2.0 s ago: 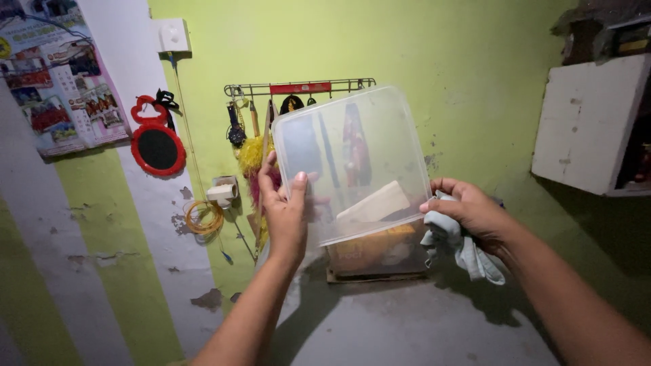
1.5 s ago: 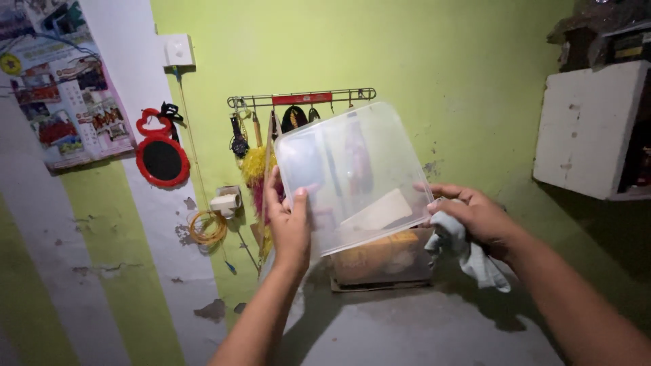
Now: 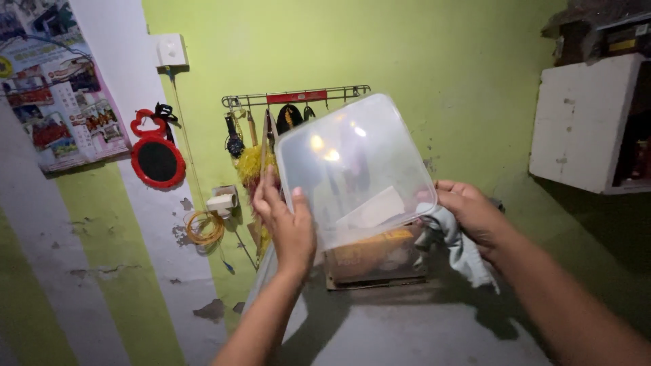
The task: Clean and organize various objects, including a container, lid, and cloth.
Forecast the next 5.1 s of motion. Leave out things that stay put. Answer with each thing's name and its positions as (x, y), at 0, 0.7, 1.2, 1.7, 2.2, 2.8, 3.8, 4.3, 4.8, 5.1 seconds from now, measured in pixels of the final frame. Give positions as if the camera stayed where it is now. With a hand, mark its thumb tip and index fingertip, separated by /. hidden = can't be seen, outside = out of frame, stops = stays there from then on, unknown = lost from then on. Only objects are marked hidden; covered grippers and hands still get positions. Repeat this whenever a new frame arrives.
clear plastic lid: (354, 173) (271, 124) (267, 142) (277, 140) (294, 135) (388, 146) (359, 176) (344, 152) (361, 161) (357, 165)
clear plastic lid: (358, 171) (390, 138) (417, 137) (414, 136) (381, 125) (393, 142) (372, 168) (361, 159) (362, 159) (357, 163)
pale blue cloth: (456, 244) (452, 225) (471, 219) (470, 220) (436, 220) (418, 255) (471, 255) (462, 251) (470, 243) (470, 241)
left hand: (296, 186)/(267, 163) (292, 180)/(292, 165) (282, 192)/(270, 174) (293, 193)/(281, 172) (332, 202)/(321, 187) (338, 196)/(335, 166) (313, 193)/(310, 184) (310, 189)/(306, 169) (321, 208)/(316, 174) (315, 200)/(315, 184)
right hand: (421, 195)/(411, 195) (443, 175)/(437, 172) (469, 172)/(464, 170) (466, 172)/(461, 170) (436, 175)/(433, 175) (397, 214)/(384, 196) (419, 200)/(418, 195) (425, 198)/(425, 191) (436, 188)/(433, 182) (434, 191)/(432, 180)

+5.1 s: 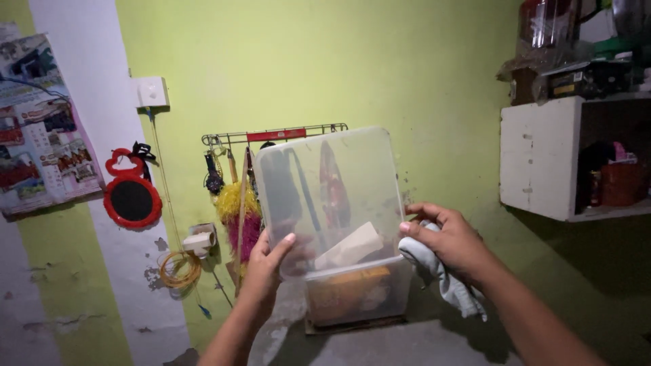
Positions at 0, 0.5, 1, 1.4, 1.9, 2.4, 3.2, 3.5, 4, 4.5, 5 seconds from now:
clear plastic lid: (332, 203) (334, 213) (329, 212) (347, 231) (367, 241) (339, 231) (334, 225) (336, 228) (347, 236) (344, 238) (353, 241)
clear plastic lid: (332, 201) (334, 212) (329, 211) (347, 231) (419, 249) (468, 247) (506, 190) (482, 193) (361, 234) (346, 236) (353, 240)
pale blue cloth: (441, 272) (423, 266) (426, 266) (454, 297) (544, 239) (577, 277) (628, 260) (608, 265) (431, 247) (433, 290) (444, 287)
left hand: (292, 240)/(292, 223) (292, 232)/(292, 226) (288, 233)/(290, 233) (295, 236)/(282, 223) (315, 242)/(309, 227) (291, 238)/(287, 226) (287, 235)/(284, 221) (288, 231)/(284, 221) (280, 227)/(294, 227) (293, 235)/(294, 236) (291, 229)/(309, 230)
right hand: (404, 226)/(403, 214) (400, 225)/(406, 206) (398, 229)/(403, 199) (415, 279)/(399, 243) (445, 238)/(452, 233) (502, 268)/(511, 271) (571, 217)/(575, 222) (552, 220)/(552, 224) (418, 230)/(417, 222) (396, 258)/(388, 239) (405, 251)/(402, 234)

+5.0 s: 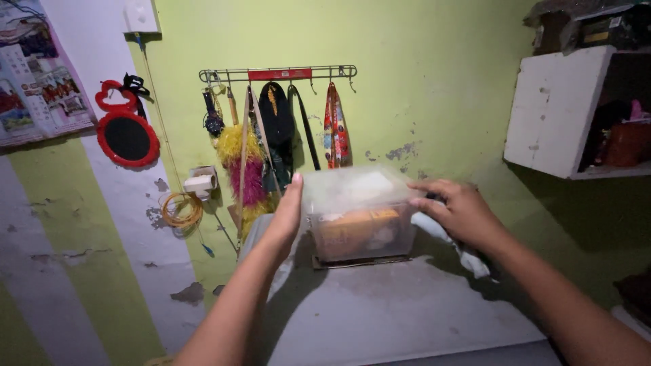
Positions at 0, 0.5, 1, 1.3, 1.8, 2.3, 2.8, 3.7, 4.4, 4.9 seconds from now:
clear plastic lid: (360, 191) (364, 156) (469, 135) (459, 170) (376, 223) (350, 268) (359, 263) (361, 260) (371, 265) (364, 263)
clear plastic lid: (360, 190) (364, 154) (469, 135) (459, 170) (376, 223) (350, 268) (359, 263) (361, 260) (371, 265) (364, 263)
pale blue cloth: (450, 240) (466, 233) (480, 228) (484, 235) (452, 255) (434, 274) (445, 272) (455, 283) (465, 276) (459, 271)
clear plastic container with packets: (362, 227) (362, 227) (363, 226) (365, 224) (344, 171) (347, 225) (355, 222) (362, 227) (369, 232) (364, 232)
white pouch with window: (361, 190) (361, 190) (361, 190) (361, 190) (339, 139) (343, 193) (352, 189) (358, 190) (367, 191) (363, 189)
left hand: (297, 176)/(313, 179) (303, 156)/(293, 139) (308, 182)/(296, 200) (303, 201)/(311, 209) (266, 166)/(273, 174) (294, 204)/(301, 210) (294, 188)/(286, 213) (318, 194)/(331, 209) (350, 235)/(325, 229) (335, 255)/(327, 231)
right hand: (414, 203)/(412, 186) (422, 192)/(426, 169) (475, 177)/(487, 163) (472, 194)/(483, 188) (437, 227)/(418, 213) (406, 244)/(409, 253) (409, 241)/(405, 241) (401, 258)/(423, 237) (409, 254)/(425, 240) (406, 250)/(420, 236)

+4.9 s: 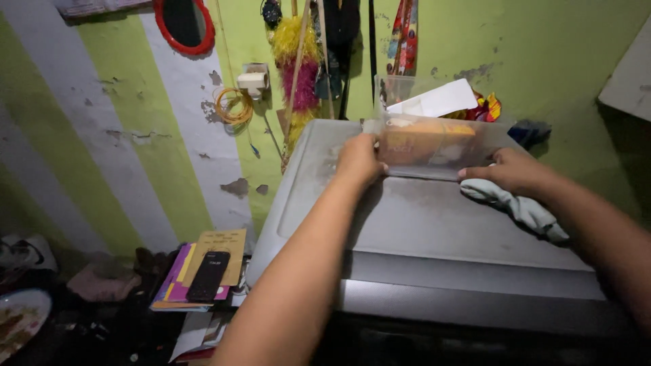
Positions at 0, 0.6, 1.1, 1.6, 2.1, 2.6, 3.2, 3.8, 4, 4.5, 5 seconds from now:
clear plastic lid: (425, 172) (422, 173) (438, 160) (438, 160) (438, 160) (438, 160) hidden hidden hidden hidden hidden
clear plastic lid: (425, 172) (422, 173) (438, 160) (438, 160) (438, 160) (438, 160) hidden hidden hidden hidden hidden
pale blue cloth: (514, 207) (507, 210) (484, 193) (519, 147) (509, 149) (574, 39) (423, 59) (404, 91) (471, 58) (430, 66) (454, 92)
clear plastic container with packets: (439, 134) (438, 135) (477, 113) stops
white pouch with window: (433, 101) (430, 102) (429, 104) (451, 100) (431, 103) (368, 34) (411, 93) (404, 64) (451, 128) (420, 102) (377, 52)
left hand: (385, 169)/(380, 144) (370, 175)/(367, 139) (383, 125)/(384, 95) (437, 119)/(434, 94) (405, 119)/(398, 106) (370, 33)/(377, 37) (397, 68)/(443, 60) (366, 58)/(413, 60) (430, 80)/(468, 86) (395, 71)/(436, 75) (357, 43)/(372, 29)
right hand: (461, 176)/(477, 167) (456, 181)/(477, 170) (473, 198)/(484, 181) (522, 138)/(536, 114) (514, 139)/(526, 116) (585, 41)/outside (418, 103)/(425, 54) (412, 122)/(411, 90) (466, 85)/(477, 30) (438, 95)/(433, 42) (467, 90)/(454, 78)

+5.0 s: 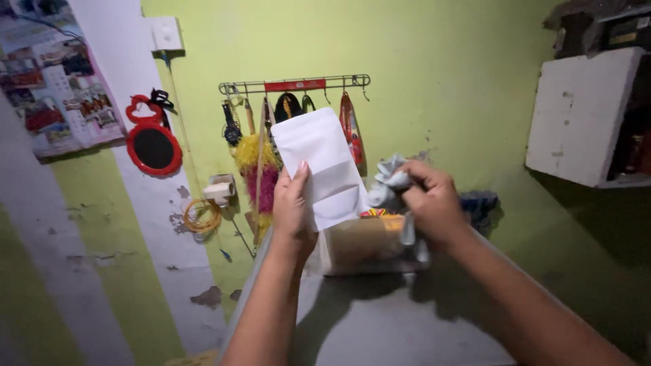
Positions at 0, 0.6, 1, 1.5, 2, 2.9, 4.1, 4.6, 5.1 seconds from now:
pale blue cloth: (393, 189) (391, 238) (395, 242) (406, 244) (408, 252) (412, 259) (409, 262) (406, 266) (422, 257)
white pouch with window: (320, 169) (364, 144) (368, 155) (382, 161) (377, 172) (368, 183) (371, 182) (367, 187) (380, 179)
left hand: (304, 162)/(315, 149) (370, 191)/(366, 182) (370, 196)/(372, 193) (366, 200)/(370, 214) (370, 208)/(364, 238) (370, 213)/(370, 216) (371, 210)/(373, 204) (366, 193)/(371, 195) (380, 208)/(377, 236)
right hand: (402, 186)/(389, 178) (380, 195)/(366, 206) (379, 202)/(376, 220) (385, 200)/(371, 213) (382, 215)/(367, 210) (381, 214)/(375, 205) (379, 210)/(370, 203) (377, 210)/(371, 200) (392, 209)/(377, 214)

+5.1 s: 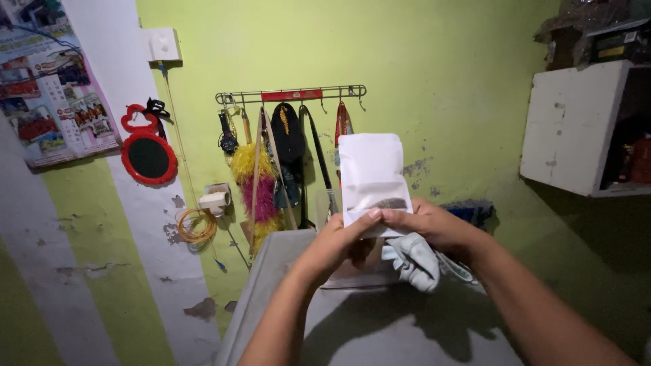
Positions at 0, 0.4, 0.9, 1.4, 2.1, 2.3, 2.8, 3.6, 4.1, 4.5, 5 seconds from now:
pale blue cloth: (417, 261) (421, 266) (421, 268) (426, 273) (423, 276) (420, 275) (420, 282) (431, 286) (441, 207) (349, 211) (354, 199)
white pouch with window: (374, 184) (379, 191) (366, 183) (369, 195) (367, 197) (367, 203) (373, 199) (370, 199) (371, 215) (334, 182) (339, 173)
left hand: (374, 213)/(372, 240) (378, 215)/(376, 240) (374, 217)/(375, 237) (375, 223)/(383, 230) (362, 223)/(370, 236) (357, 215)/(361, 231) (367, 222)/(368, 217) (358, 209)/(368, 211) (356, 214)/(384, 206) (316, 181)/(352, 169) (329, 179)/(365, 180)
right hand: (386, 214)/(373, 219) (387, 220)/(374, 216) (385, 220)/(386, 238) (389, 226)/(379, 236) (378, 225)/(368, 214) (381, 213)/(370, 227) (378, 236)/(371, 219) (373, 221)/(370, 213) (485, 140)/(459, 170) (362, 216)/(357, 180) (371, 201)/(366, 177)

